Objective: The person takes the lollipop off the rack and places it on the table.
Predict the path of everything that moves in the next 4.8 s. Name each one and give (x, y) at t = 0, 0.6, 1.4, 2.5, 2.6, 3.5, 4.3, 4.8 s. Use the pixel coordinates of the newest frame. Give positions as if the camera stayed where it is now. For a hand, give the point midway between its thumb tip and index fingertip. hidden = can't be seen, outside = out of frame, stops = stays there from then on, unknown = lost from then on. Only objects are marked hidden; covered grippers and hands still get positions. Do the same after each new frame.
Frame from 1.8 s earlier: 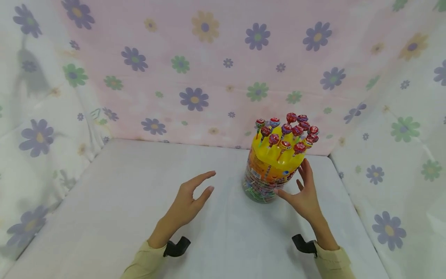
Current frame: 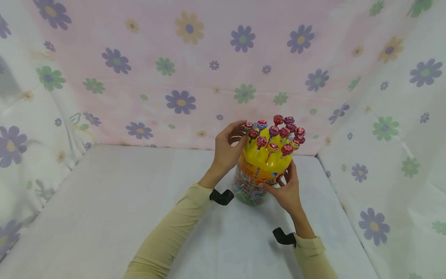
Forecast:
green lollipop with red stick: (247, 127) (243, 121) (231, 138) (208, 169) stops
left hand: (243, 129) (239, 123) (229, 138) (204, 171) (204, 171) (205, 170) (206, 167) (226, 149)

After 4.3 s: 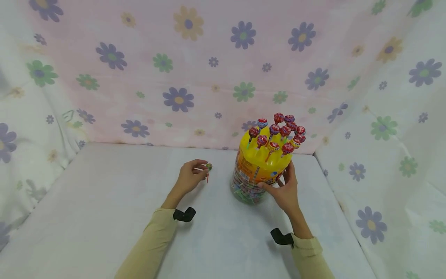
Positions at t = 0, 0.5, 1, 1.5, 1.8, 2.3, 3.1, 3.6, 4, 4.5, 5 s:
dark red lollipop with green stick: (253, 133) (253, 133) (253, 133) (253, 133) (253, 133) (253, 133) (249, 131) (237, 140) (225, 146) (213, 159) (201, 165)
left hand: (204, 167) (225, 148) (241, 140) (244, 137) (247, 137) (249, 134) (245, 134) (234, 141) (223, 148) (209, 161) (197, 167)

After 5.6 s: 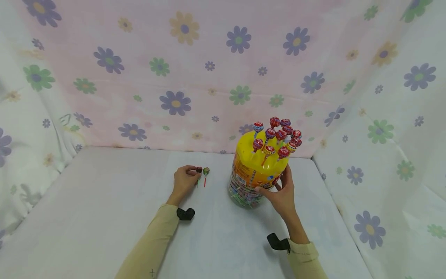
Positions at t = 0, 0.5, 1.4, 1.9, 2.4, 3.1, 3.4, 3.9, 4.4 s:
pink-red lollipop with yellow stick: (258, 144) (258, 144) (258, 144) (258, 144) (258, 144) (257, 144) (257, 144) (257, 143) (242, 134)
left hand: (194, 172) (194, 172) (199, 170) (225, 160) (242, 151) (252, 148) (253, 148) (252, 148) (239, 139)

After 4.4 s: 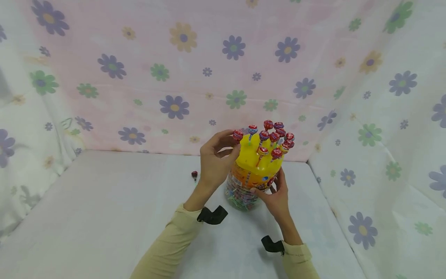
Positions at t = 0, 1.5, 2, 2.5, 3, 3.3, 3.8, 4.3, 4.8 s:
pink-red lollipop with yellow stick: (238, 136) (194, 168) (184, 174) (184, 173) (186, 175) stops
left hand: (234, 139) (191, 171) (180, 177) (180, 176) (181, 177) (181, 177) (182, 180) (203, 175) (224, 153)

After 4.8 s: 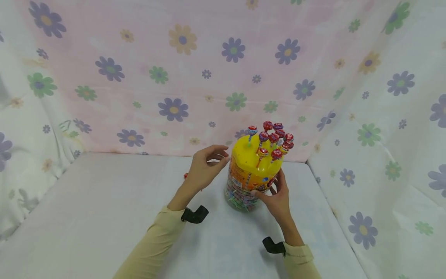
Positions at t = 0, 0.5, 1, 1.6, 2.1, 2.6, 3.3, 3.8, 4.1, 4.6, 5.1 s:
blue lollipop with green stick: (252, 131) (252, 131) (253, 132) (254, 133) (246, 129) (232, 141) (204, 158) (187, 169) (183, 174) stops
left hand: (224, 154) (238, 140) (246, 137) (249, 134) (241, 131) (230, 144) (203, 160) (186, 171) (181, 175) (176, 177) (176, 177)

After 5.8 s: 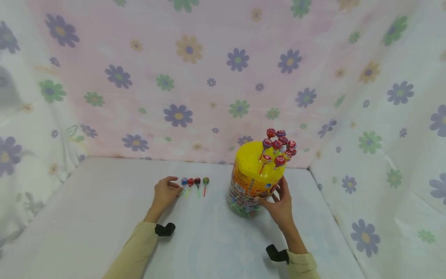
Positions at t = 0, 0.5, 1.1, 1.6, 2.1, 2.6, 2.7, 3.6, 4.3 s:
orange-yellow lollipop with red stick: (266, 160) (266, 160) (266, 160) (266, 160) (266, 160) (266, 160) (266, 160) (261, 158) (237, 174)
left hand: (176, 183) (178, 188) (210, 179) (243, 174) (259, 164) (262, 162) (262, 162) (257, 160) (234, 175)

